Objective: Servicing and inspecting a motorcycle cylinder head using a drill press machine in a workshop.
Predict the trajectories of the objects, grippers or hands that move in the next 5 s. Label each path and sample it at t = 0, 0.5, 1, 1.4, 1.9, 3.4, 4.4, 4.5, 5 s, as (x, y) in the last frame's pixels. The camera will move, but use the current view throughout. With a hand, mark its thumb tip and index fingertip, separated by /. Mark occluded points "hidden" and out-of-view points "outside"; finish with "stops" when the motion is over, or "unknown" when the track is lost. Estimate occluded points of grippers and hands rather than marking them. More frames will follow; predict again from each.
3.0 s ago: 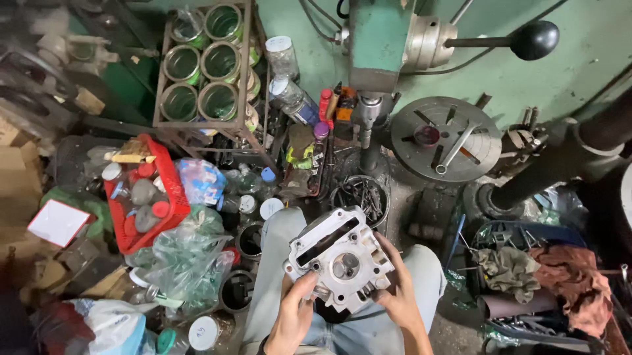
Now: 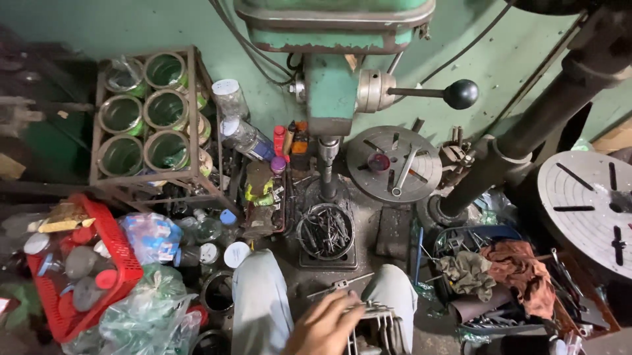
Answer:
aluminium motorcycle cylinder head: (373, 333) (383, 328) (335, 292) (317, 235) (309, 217) stops
left hand: (349, 327)/(352, 308) (407, 335)/(364, 313) (319, 258)/(328, 264) (293, 213)/(305, 221) (290, 199)/(303, 202) stops

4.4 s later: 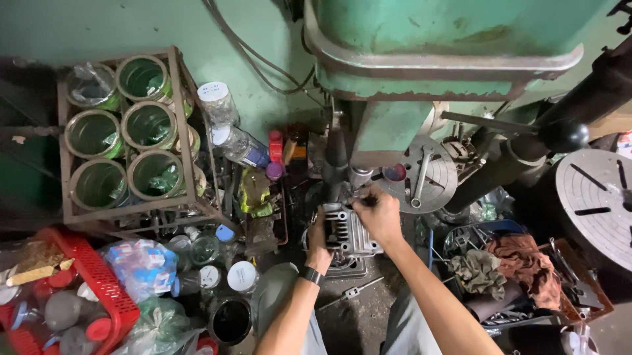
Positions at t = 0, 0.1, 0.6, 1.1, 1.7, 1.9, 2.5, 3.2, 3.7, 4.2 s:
silver combination wrench: (422, 177) (422, 177) (422, 177) (422, 177) (422, 177) (422, 177) (422, 177) (435, 181) (419, 249) (300, 176)
right hand: (352, 201)/(361, 196) (353, 201)/(361, 197) (354, 200)/(365, 200) (353, 202)/(364, 199) (354, 202)/(365, 199) (351, 202)/(363, 200) (354, 205)/(363, 197) (427, 198)/(440, 202) (407, 275)/(394, 265) (278, 166)/(271, 160)

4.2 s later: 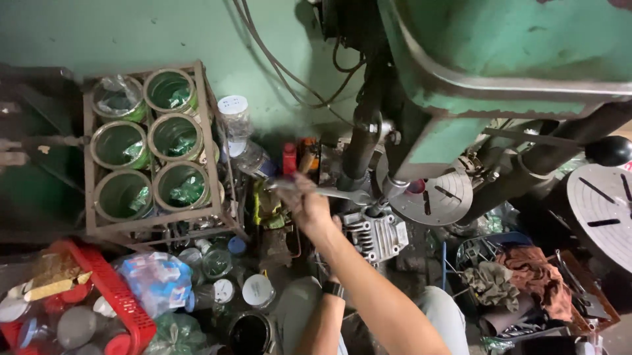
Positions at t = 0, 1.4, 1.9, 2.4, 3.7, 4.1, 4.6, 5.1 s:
aluminium motorcycle cylinder head: (373, 237) (362, 250) (357, 248) (355, 243) (366, 249) stops
silver combination wrench: (321, 191) hidden (455, 265) (315, 189) (453, 212) (449, 209) stops
left hand: (347, 229)/(348, 233) (323, 231)/(338, 236) (319, 231)/(330, 245) (323, 224)/(333, 241) (330, 231)/(345, 232) stops
right hand: (300, 181)/(292, 175) (411, 182)/(409, 177) (432, 254)/(432, 244) (333, 203)/(342, 201) (453, 221)/(452, 201) (443, 221)/(436, 200) (392, 239)/(393, 225) (391, 238)/(386, 228)

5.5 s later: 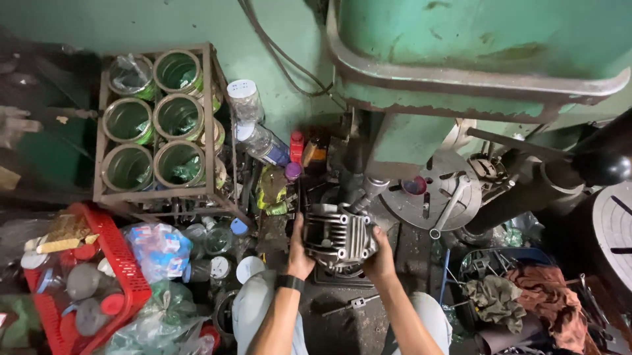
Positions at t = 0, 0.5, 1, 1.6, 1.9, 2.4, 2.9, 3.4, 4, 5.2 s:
silver combination wrench: (449, 205) (449, 205) (449, 205) (466, 217) (545, 283) (374, 230) (305, 173) (323, 234) (396, 248) (335, 203)
left hand: (296, 216)/(319, 212) (297, 218)/(325, 217) (301, 223)/(323, 221) (307, 223)/(323, 219) (328, 240)/(320, 219) (319, 227)/(331, 221) (318, 230)/(326, 220) (319, 233)/(329, 226) (342, 255)/(324, 230) (316, 231)/(319, 209)
right hand: (376, 227)/(360, 224) (374, 219)/(354, 218) (384, 221)/(376, 223) (466, 232)/(464, 233) (543, 272)/(543, 270) (380, 226)/(385, 211) (324, 173)/(338, 174) (335, 218)/(342, 219) (416, 240)/(404, 239) (333, 215)/(346, 211)

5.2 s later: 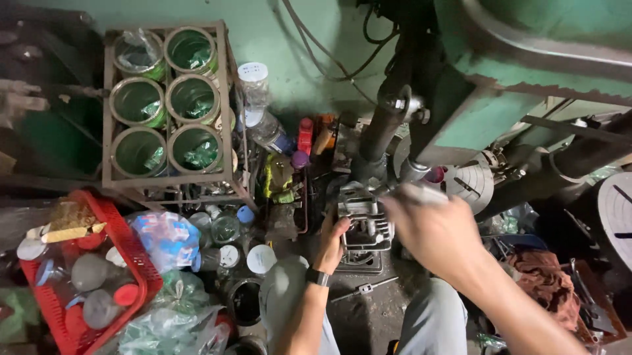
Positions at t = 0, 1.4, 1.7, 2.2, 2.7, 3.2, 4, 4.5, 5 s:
aluminium motorcycle cylinder head: (364, 217) (362, 223) (366, 229) (374, 234) (369, 233) (372, 233) (386, 228) (387, 229) (391, 233)
silver combination wrench: (407, 192) (345, 154) (364, 170) (468, 262) (455, 191) (453, 196) stops
left hand: (345, 221)/(343, 199) (352, 226)/(344, 200) (349, 224)/(348, 206) (335, 223)/(356, 216) (331, 217)/(357, 214) (339, 216)/(360, 213) (413, 101)/(421, 74) (438, 93)/(453, 79) (427, 129)/(421, 115)
right hand: (389, 205)/(398, 201) (349, 175)/(359, 174) (359, 181)/(382, 186) (458, 246)/(454, 242) (462, 205)/(458, 186) (407, 232)/(403, 219) (410, 231)/(411, 209) (412, 231)/(410, 209) (415, 237)/(412, 211)

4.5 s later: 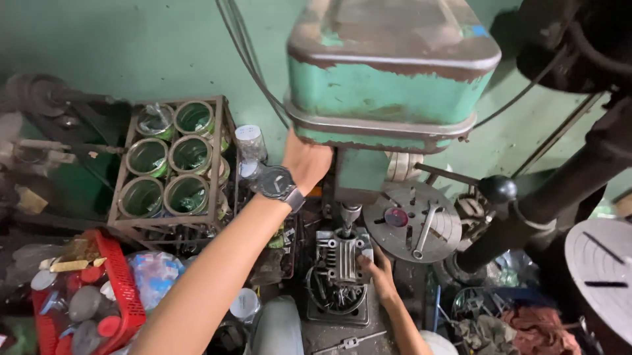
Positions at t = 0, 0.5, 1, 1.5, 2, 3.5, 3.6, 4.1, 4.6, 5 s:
aluminium motorcycle cylinder head: (343, 256) (344, 259) (328, 262) (332, 260) (338, 254) (335, 261) stops
left hand: (327, 134)/(336, 124) (324, 160)/(321, 150) (397, 235)/(395, 219) (394, 224)/(391, 219) (365, 239)/(391, 239) (309, 240)/(328, 245) (310, 240)/(329, 246) (307, 246)/(324, 253) (308, 249)/(320, 251) (307, 245)/(323, 247)
right hand: (362, 257)/(366, 239) (363, 262)/(368, 240) (351, 268)/(355, 261) (351, 271)/(357, 276) (365, 269)/(369, 249) (353, 263)/(359, 241) stops

